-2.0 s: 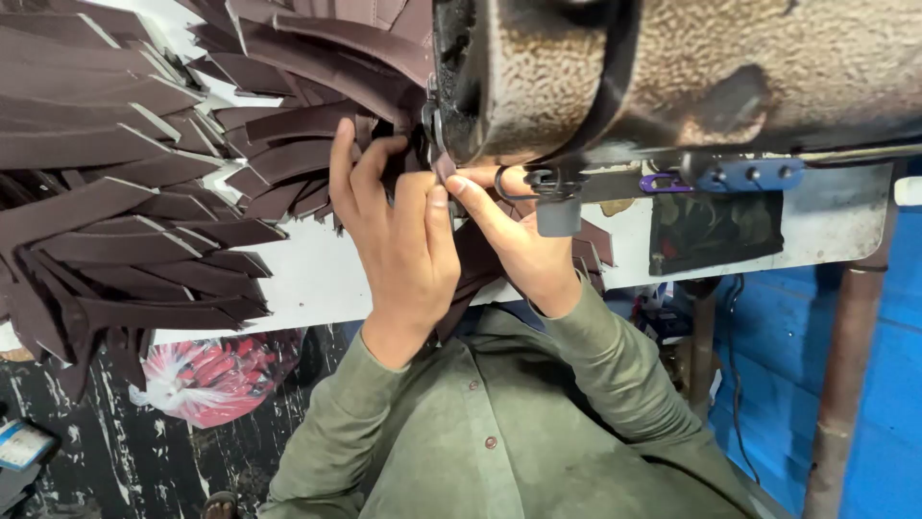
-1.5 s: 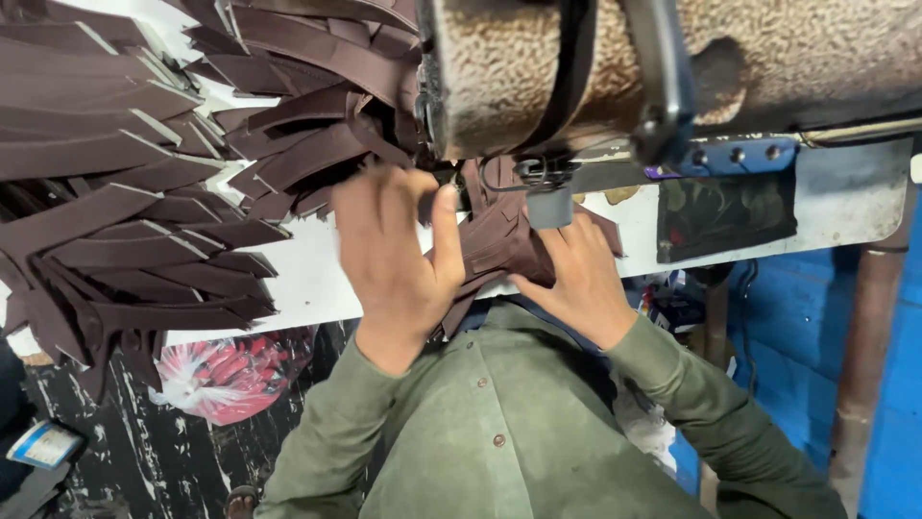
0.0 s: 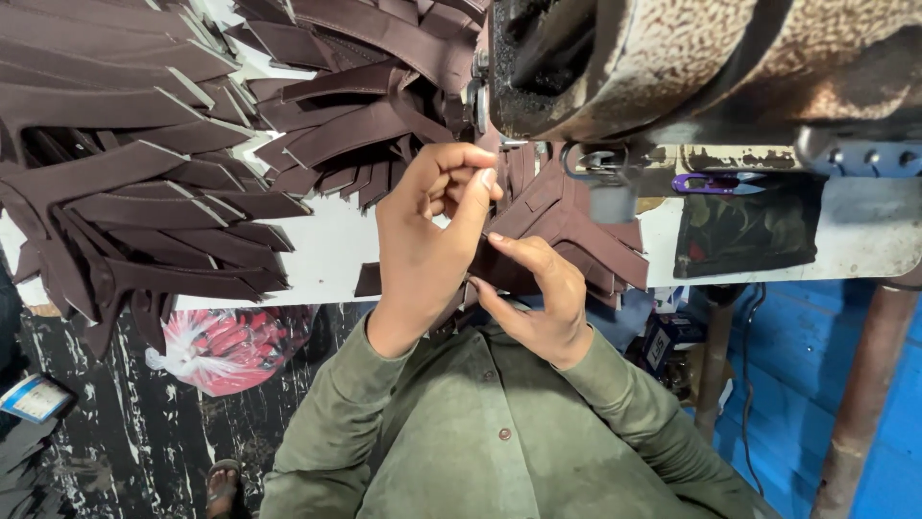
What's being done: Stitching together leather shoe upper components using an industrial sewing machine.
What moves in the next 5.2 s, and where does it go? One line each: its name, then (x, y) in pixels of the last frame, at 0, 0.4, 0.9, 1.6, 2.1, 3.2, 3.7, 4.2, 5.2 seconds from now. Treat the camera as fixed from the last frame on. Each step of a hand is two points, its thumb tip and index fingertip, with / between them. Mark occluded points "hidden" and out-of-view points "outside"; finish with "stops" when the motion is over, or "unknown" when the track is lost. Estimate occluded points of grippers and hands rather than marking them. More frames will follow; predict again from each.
purple thread snips: (716, 185) (716, 185) (716, 185) (716, 185) (716, 185) (716, 185) (530, 234) (515, 236) (571, 220)
brown Y-shaped leather piece: (487, 248) (489, 236) (488, 231) (493, 215) (479, 206) (456, 208) (399, 202) stops
left hand: (483, 181)/(485, 164) (483, 147)/(467, 126) (481, 159)/(462, 113) (482, 167)/(461, 94) (456, 188)/(440, 133) (452, 216)/(444, 188) (529, 240)/(526, 218) (535, 281)/(551, 262) (595, 255)/(594, 209)
right hand: (476, 280)/(499, 237) (481, 260)/(502, 202) (492, 261)/(509, 203) (498, 252)/(518, 183) (732, 278)/(765, 243) (755, 206)/(767, 194) (605, 225)/(594, 222) (648, 112)/(658, 131) (648, 132)/(650, 141)

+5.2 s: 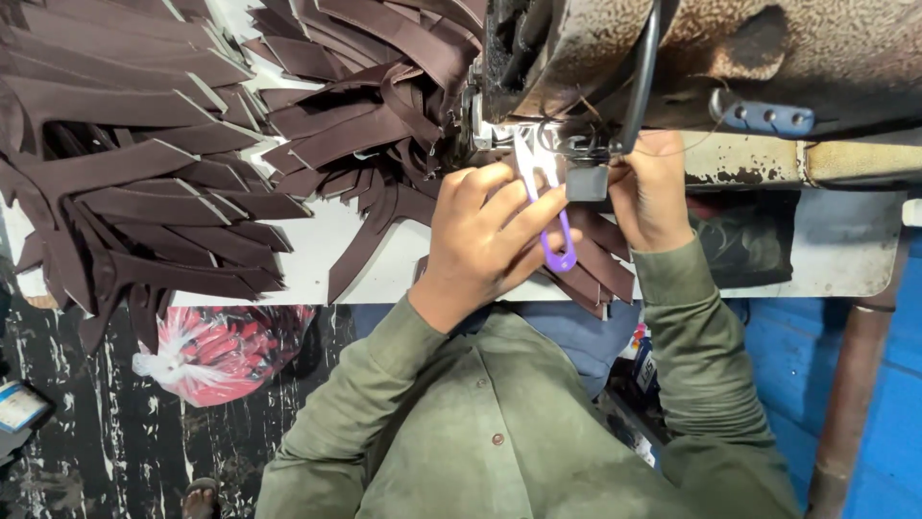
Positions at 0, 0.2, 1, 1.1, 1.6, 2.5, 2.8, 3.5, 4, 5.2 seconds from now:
purple thread snips: (545, 202) (510, 201) (488, 188) (476, 189) (449, 241) (400, 241) (414, 235) (397, 310) (475, 324) (519, 313)
small metal bobbin: hidden hidden hidden hidden (651, 160) (448, 216) (474, 212) (480, 265) (514, 267) hidden
left hand: (567, 236)/(563, 191) (557, 238)/(534, 184) (522, 196)/(513, 164) (505, 196)/(506, 165) (464, 254)/(441, 191) (451, 233)/(438, 216) (477, 228)/(457, 217) (472, 279)/(450, 249) (496, 302)/(508, 259) (513, 307)/(544, 266)
right hand: (617, 139)/(619, 147) (597, 152)/(582, 149) (526, 158)/(547, 149) (538, 157)/(529, 144) (674, 181)/(634, 163) (785, 214)/(706, 206) unknown

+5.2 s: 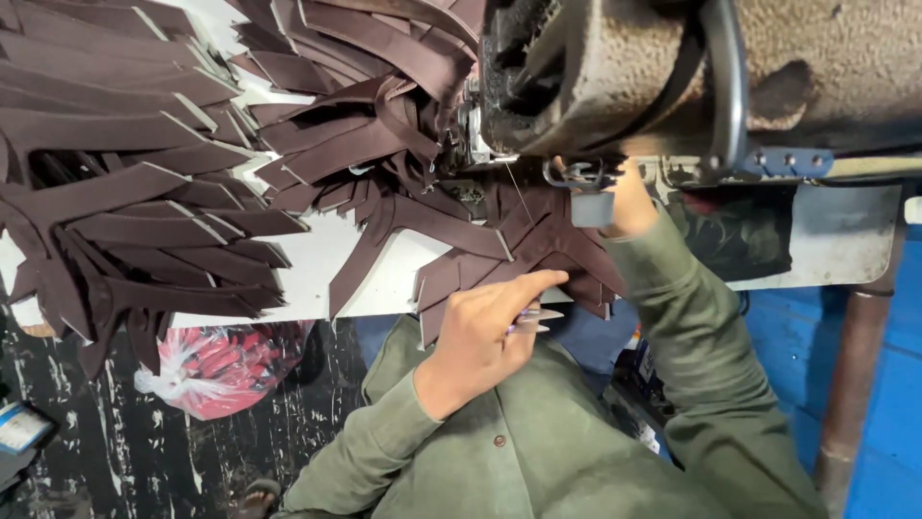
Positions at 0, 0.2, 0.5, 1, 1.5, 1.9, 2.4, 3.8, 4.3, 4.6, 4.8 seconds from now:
purple thread snips: (530, 319) (554, 338) hidden hidden hidden (691, 248) stops
brown Y-shaped leather piece: (399, 211) (399, 211) (399, 211) (399, 211) (399, 211) (399, 211) (399, 211) (466, 238) (468, 252) stops
left hand: (523, 313)/(557, 272) (540, 332)/(581, 292) (519, 302)/(546, 276) (512, 235)/(514, 216) (725, 281)/(739, 224) (582, 300)/(583, 292) (416, 287)/(410, 278) (443, 185)/(447, 144) (454, 182)/(463, 143) (464, 191)/(474, 141) (466, 201)/(471, 147)
right hand: (565, 161)/(557, 144) (576, 144)/(553, 146) (555, 183)/(524, 173) (523, 346)/(500, 333) (763, 383)/(747, 350) (596, 280)/(574, 218) (569, 244)/(565, 220) (751, 232)/(746, 195) unknown

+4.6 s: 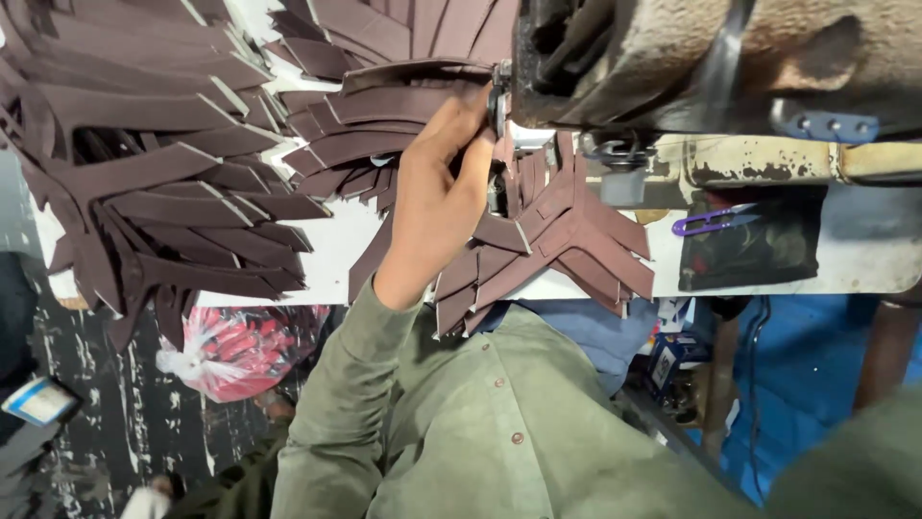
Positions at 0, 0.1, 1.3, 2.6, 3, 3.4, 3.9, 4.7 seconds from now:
brown Y-shaped leather piece: (487, 226) (487, 228) (496, 258) (503, 164) (501, 154) (491, 144) (497, 130) (489, 127)
left hand: (486, 137)/(498, 87) (488, 145)/(495, 92) (490, 182)/(480, 120) (481, 152)/(479, 116) (473, 147)/(475, 109) (472, 151)/(475, 113) (479, 126)/(479, 93) (486, 120)/(492, 104)

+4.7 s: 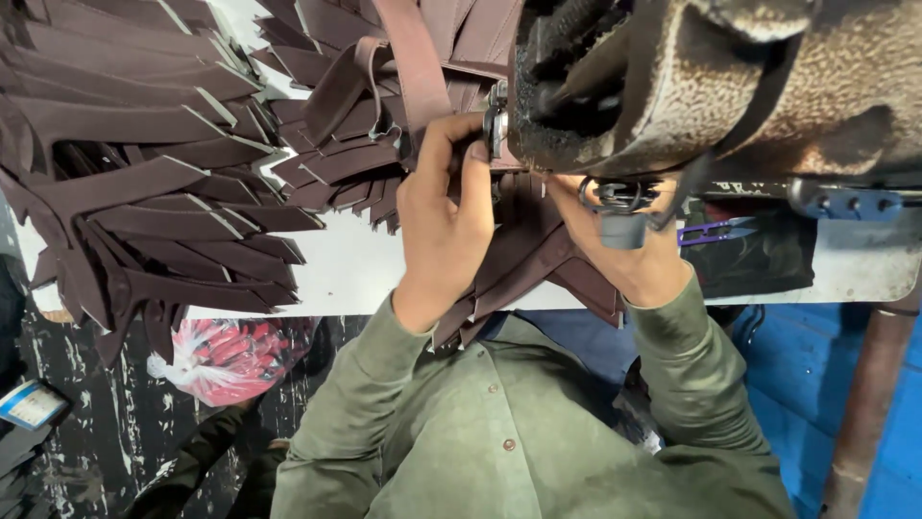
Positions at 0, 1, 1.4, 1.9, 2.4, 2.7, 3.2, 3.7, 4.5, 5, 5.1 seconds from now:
brown Y-shaped leather piece: (483, 141) (462, 135) (491, 180) (493, 162) (485, 112) (469, 83) (451, 35) stops
brown Y-shaped leather piece: (550, 248) (550, 248) (550, 248) (550, 248) (550, 248) (550, 248) (590, 250) (504, 299) (508, 220) (506, 172) (509, 166)
left hand: (478, 143)/(485, 124) (449, 148)/(455, 95) (488, 202)/(469, 135) (481, 175)/(473, 110) (491, 197)/(475, 186) (484, 202)/(480, 195) (502, 191)/(488, 178) (477, 235)/(461, 175) (486, 200)/(474, 151) (469, 172)/(472, 136) (470, 171)/(476, 131)
right hand: (584, 183)/(563, 145) (579, 181)/(560, 147) (513, 230)/(504, 219) (529, 220)/(525, 213) (509, 197)/(504, 187) (531, 206)/(524, 187) (589, 275)/(606, 234) (493, 307)/(509, 268) (510, 253)/(527, 194) (523, 207)/(535, 155) (532, 199)/(548, 160)

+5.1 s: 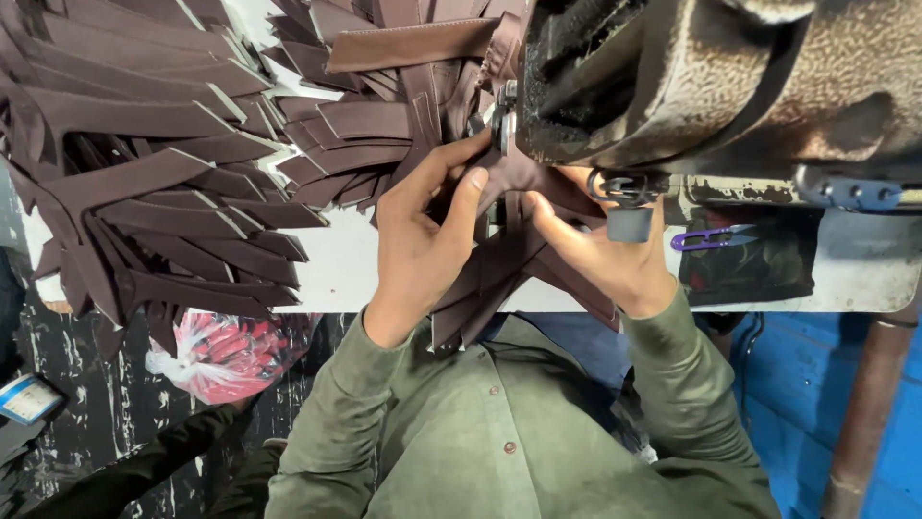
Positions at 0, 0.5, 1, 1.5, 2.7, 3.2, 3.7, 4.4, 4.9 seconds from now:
brown Y-shaped leather piece: (516, 172) (479, 180) (506, 170) (502, 180) (487, 180) (503, 166) (501, 161) (500, 153) (497, 137)
left hand: (478, 175)/(485, 138) (236, 273)/(178, 225) (162, 293)/(77, 243) (232, 265)/(147, 200) (474, 190)/(477, 144) (485, 154)/(487, 128) (479, 138)/(484, 118) (489, 135)/(495, 109) (487, 136)/(488, 122)
right hand: (536, 205)/(552, 168) (545, 191)/(551, 146) (585, 190)/(586, 147) (559, 188)/(567, 137) (482, 253)/(512, 182) (510, 216)/(523, 156) (511, 202)/(520, 155) (579, 189)/(566, 165) (567, 188)/(581, 159)

